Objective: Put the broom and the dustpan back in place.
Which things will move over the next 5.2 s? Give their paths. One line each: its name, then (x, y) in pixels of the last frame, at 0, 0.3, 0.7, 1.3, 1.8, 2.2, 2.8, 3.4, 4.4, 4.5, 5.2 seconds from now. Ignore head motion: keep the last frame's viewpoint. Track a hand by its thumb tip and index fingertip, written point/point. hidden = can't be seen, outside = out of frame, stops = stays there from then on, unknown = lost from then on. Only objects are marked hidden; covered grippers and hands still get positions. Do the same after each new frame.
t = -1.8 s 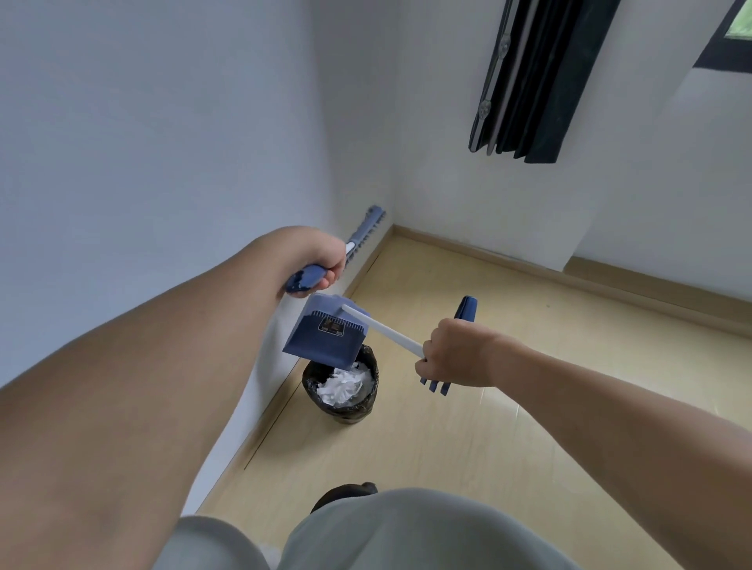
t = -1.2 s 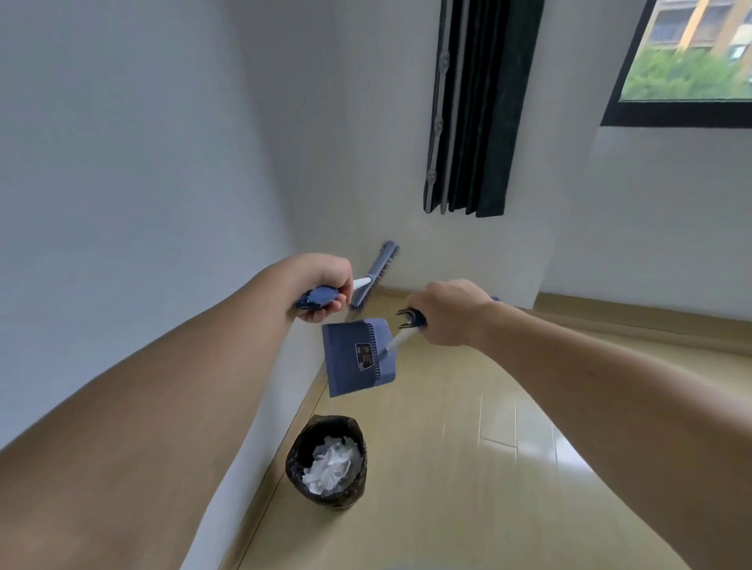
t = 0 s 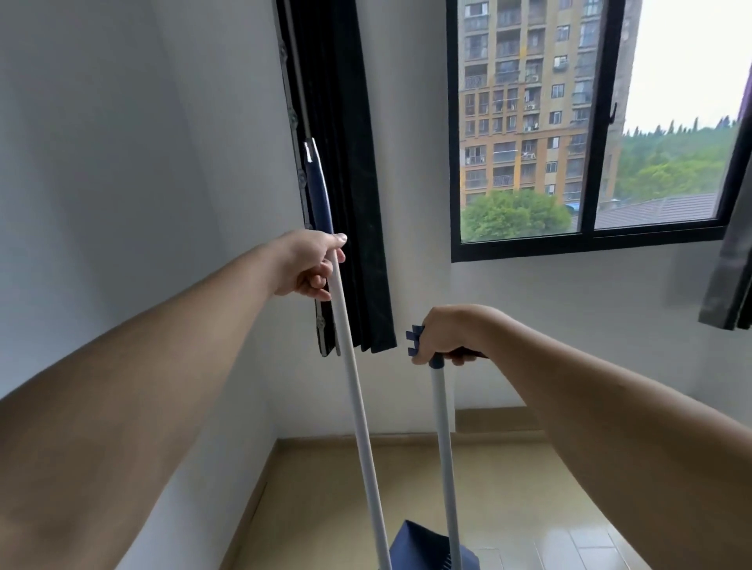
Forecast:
blue broom with white handle: (351, 376) (387, 346) (412, 341) (375, 305) (317, 363) (274, 424) (259, 493) (248, 491) (246, 474) (245, 484) (190, 542)
blue long-handled dustpan: (432, 550) (453, 527) (416, 517) (368, 501) (313, 517) (233, 521) (215, 551) (198, 562) (227, 543) (230, 548) (254, 506)
left hand: (345, 238)/(343, 260) (401, 214)/(375, 236) (429, 195)/(405, 223) (387, 206)/(375, 230) (279, 295)/(269, 314) (215, 430)/(214, 437) (179, 544)/(180, 556) (129, 554)/(120, 558) (213, 456)/(217, 458) (224, 452)/(230, 440) (140, 545)/(137, 551)
right hand: (419, 360)/(433, 358) (428, 347)/(434, 342) (424, 335)/(422, 327) (381, 347)/(373, 337) (320, 379)/(315, 377) (274, 443)/(268, 442) (255, 514)/(252, 510) (250, 510)/(269, 492) (258, 499)/(265, 502) (257, 505)/(264, 506) (278, 497)/(283, 497)

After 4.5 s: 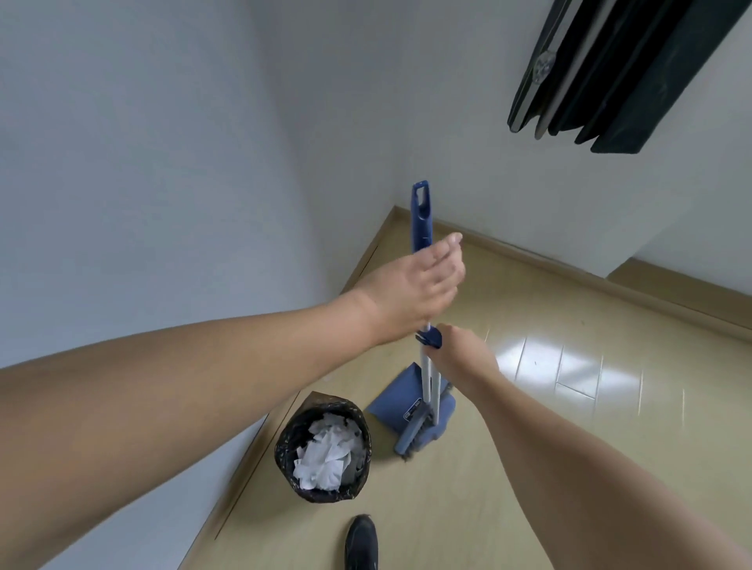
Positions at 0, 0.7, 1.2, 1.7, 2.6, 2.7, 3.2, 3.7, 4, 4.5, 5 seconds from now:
blue broom with white handle: (425, 320) (344, 343) (300, 366) (307, 384) (289, 483) (255, 504) outside outside outside outside outside
blue long-handled dustpan: (411, 407) (450, 372) (372, 380) (358, 382) outside outside outside outside outside outside outside
left hand: (424, 288)/(429, 267) (298, 351)/(293, 349) (266, 410)/(266, 407) (254, 407)/(255, 407) outside outside outside outside outside outside outside
right hand: (432, 344)/(439, 347) (464, 350)/(468, 350) (401, 365)/(407, 363) (407, 365)/(410, 363) outside outside outside outside outside outside outside

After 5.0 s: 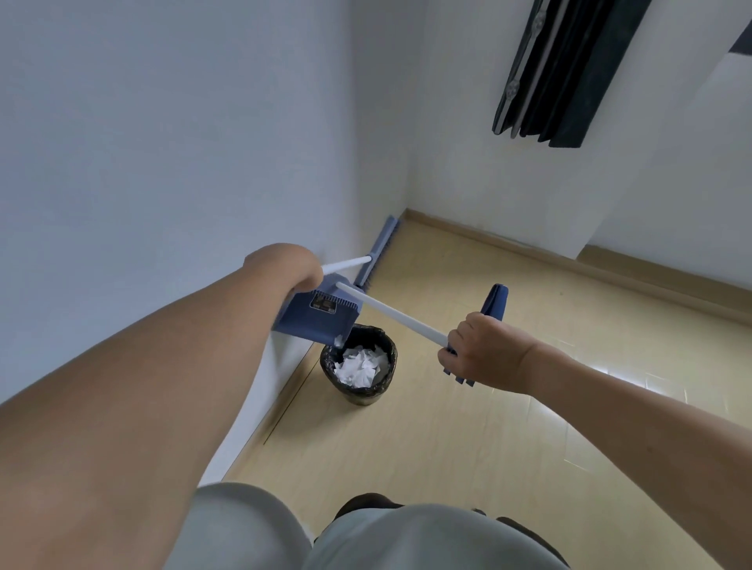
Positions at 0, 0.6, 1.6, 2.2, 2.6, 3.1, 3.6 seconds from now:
blue broom with white handle: (341, 266) (350, 237) (468, 129) (464, 98) (462, 85) (443, 144) (414, 203)
blue long-handled dustpan: (321, 310) (351, 299) (467, 214) (433, 208) (425, 209) (416, 211) (394, 247)
left hand: (293, 276)/(290, 288) (301, 252)/(297, 260) (464, 119)/(464, 129) (480, 36)/(480, 75) (485, 35)/(473, 50) (456, 76)/(443, 79) (379, 197)/(371, 206)
right hand: (477, 349)/(474, 344) (505, 325)/(499, 328) (473, 172)/(464, 170) (454, 160)/(451, 161) (452, 155)/(443, 157) (441, 164)/(437, 162) (411, 217)/(408, 217)

